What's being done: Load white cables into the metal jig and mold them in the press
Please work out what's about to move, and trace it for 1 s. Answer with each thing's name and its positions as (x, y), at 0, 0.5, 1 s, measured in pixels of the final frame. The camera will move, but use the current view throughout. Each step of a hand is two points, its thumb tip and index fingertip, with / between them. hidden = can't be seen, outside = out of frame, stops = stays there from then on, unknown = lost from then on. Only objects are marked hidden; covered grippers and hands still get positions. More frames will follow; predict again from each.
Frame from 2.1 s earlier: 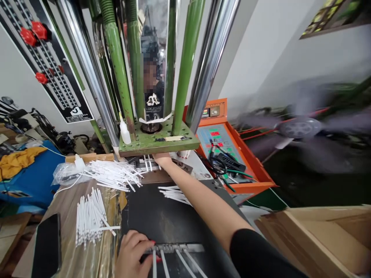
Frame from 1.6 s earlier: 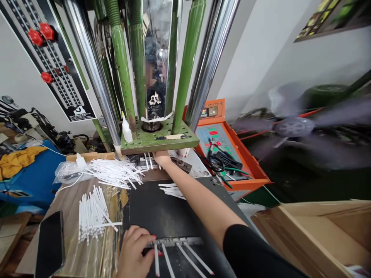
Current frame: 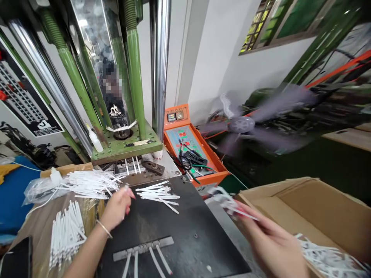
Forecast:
bunch of four white cables: (133, 166) (133, 167) (135, 177)
left hand: (133, 188)/(133, 195) (127, 161)/(130, 163) (138, 168)/(137, 172)
right hand: (232, 212)/(227, 202) (148, 156)/(145, 153) (146, 158)/(145, 157)

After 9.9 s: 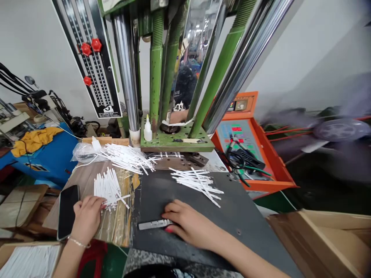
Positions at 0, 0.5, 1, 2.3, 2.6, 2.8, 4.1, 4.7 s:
metal jig bar: (162, 223) (166, 222) (163, 223) (156, 224) (168, 220) (170, 220) (172, 217) (166, 220)
white cable: hidden (146, 251) (156, 243) (162, 241) (162, 241) (162, 241) (156, 240) (145, 269)
white cable: hidden (148, 194) (194, 251) (178, 239) stops
white cable: hidden hidden hidden (122, 228) (157, 239) (158, 237) (166, 230) (166, 230)
white cable: hidden hidden hidden hidden (163, 191) (209, 236) (192, 233) (192, 233)
left hand: (96, 205)/(105, 200) (152, 229)/(158, 230) (151, 228)/(159, 225) (136, 212)/(138, 213) (155, 224)/(162, 225) (159, 223)/(162, 224) (152, 222)/(159, 211) (154, 252)/(161, 249)
right hand: (167, 222)/(159, 218) (154, 204)/(154, 208) (184, 228)/(172, 225) unknown

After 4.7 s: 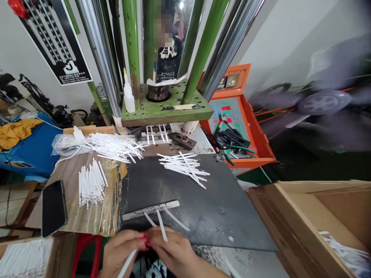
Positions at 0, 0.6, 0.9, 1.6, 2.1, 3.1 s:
metal jig bar: (155, 133) (155, 133) (155, 133) (162, 160) (165, 174) (155, 181)
metal jig bar: (151, 210) (158, 207) (164, 207) stops
bunch of four white cables: (157, 134) (157, 134) (157, 134) (161, 129) (172, 185) (175, 169)
white plastic runner scrap: hidden hidden hidden hidden (160, 177) (224, 153)
white cable: (128, 263) (139, 231) (146, 230) (146, 223) (145, 218) (145, 218)
white cable: (177, 220) (177, 222) (184, 226) (183, 222) (183, 220) (183, 220)
left hand: (139, 242)/(145, 239) (136, 213)/(141, 215) (136, 209)/(145, 199) (161, 129)/(163, 126) (169, 185)/(157, 193) (164, 173)/(157, 184)
right hand: (156, 241)/(149, 247) (179, 205)/(169, 205) (187, 202)/(178, 204) (165, 115)/(163, 110) (184, 182)/(185, 184) (222, 143)/(218, 142)

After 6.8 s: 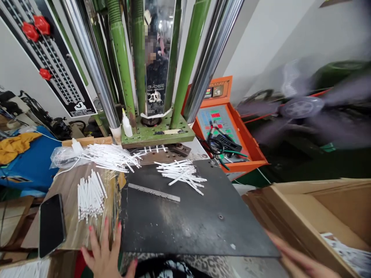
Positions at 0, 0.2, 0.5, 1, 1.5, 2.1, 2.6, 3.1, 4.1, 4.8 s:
metal jig bar: (154, 192) (154, 192) (151, 199) (142, 216) (142, 216) (145, 214) (149, 212) (153, 211) (145, 218) (145, 218)
white cable: hidden hidden hidden hidden hidden (111, 192) (150, 191) (181, 211) (168, 231) (168, 231)
white cable: hidden hidden hidden hidden hidden hidden (134, 216) (136, 224) (151, 232) (151, 232)
left hand: (123, 250)/(119, 223) (114, 216)/(110, 206) (102, 195)/(99, 194) (98, 206)/(96, 202) (95, 205)/(93, 202) (121, 208)/(121, 207) (142, 213)/(142, 214) (141, 212)/(143, 212) (97, 211)/(93, 210) (90, 218)/(89, 215)

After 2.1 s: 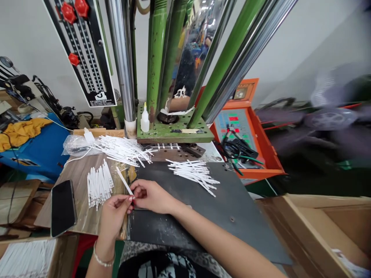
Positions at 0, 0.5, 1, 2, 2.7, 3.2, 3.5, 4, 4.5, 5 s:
metal jig bar: (155, 206) (160, 204) (165, 204) (161, 209) (161, 209) (165, 207) (166, 205) (164, 206) stops
metal jig bar: (167, 147) (167, 147) (167, 147) (167, 147) (167, 147) (167, 147) (167, 147) (167, 147) (163, 138) hidden
white cable: (124, 181) (165, 184) (196, 207) (180, 224) (180, 224) (180, 224) (180, 224) (177, 225) (174, 222) (169, 213)
white cable: hidden (147, 206) (148, 214) (163, 223) (163, 223) (163, 223) (163, 223) (160, 224) (159, 222) (154, 212)
white cable: hidden hidden hidden hidden (98, 191) (143, 223) (144, 220) (146, 224) (146, 222) (147, 210)
white cable: hidden hidden hidden hidden (104, 187) (204, 192) (197, 218) (188, 233) (184, 223) (178, 214)
left hand: (134, 197)/(132, 197) (154, 204)/(154, 205) (152, 203)/(155, 204) (107, 198)/(102, 197) (101, 204)/(98, 201) (144, 208)/(151, 209) (146, 208)/(152, 210) (148, 205)/(153, 208) (143, 202)/(152, 198) (166, 131)/(174, 133)
right hand: (135, 204)/(129, 195) (168, 202)/(160, 198) (178, 199)/(169, 202) (153, 190)/(147, 189) (102, 190)/(103, 194) (183, 196)/(188, 195) (189, 210)/(183, 214) (183, 213)/(178, 218) (173, 131)/(167, 128) (175, 122)/(173, 117)

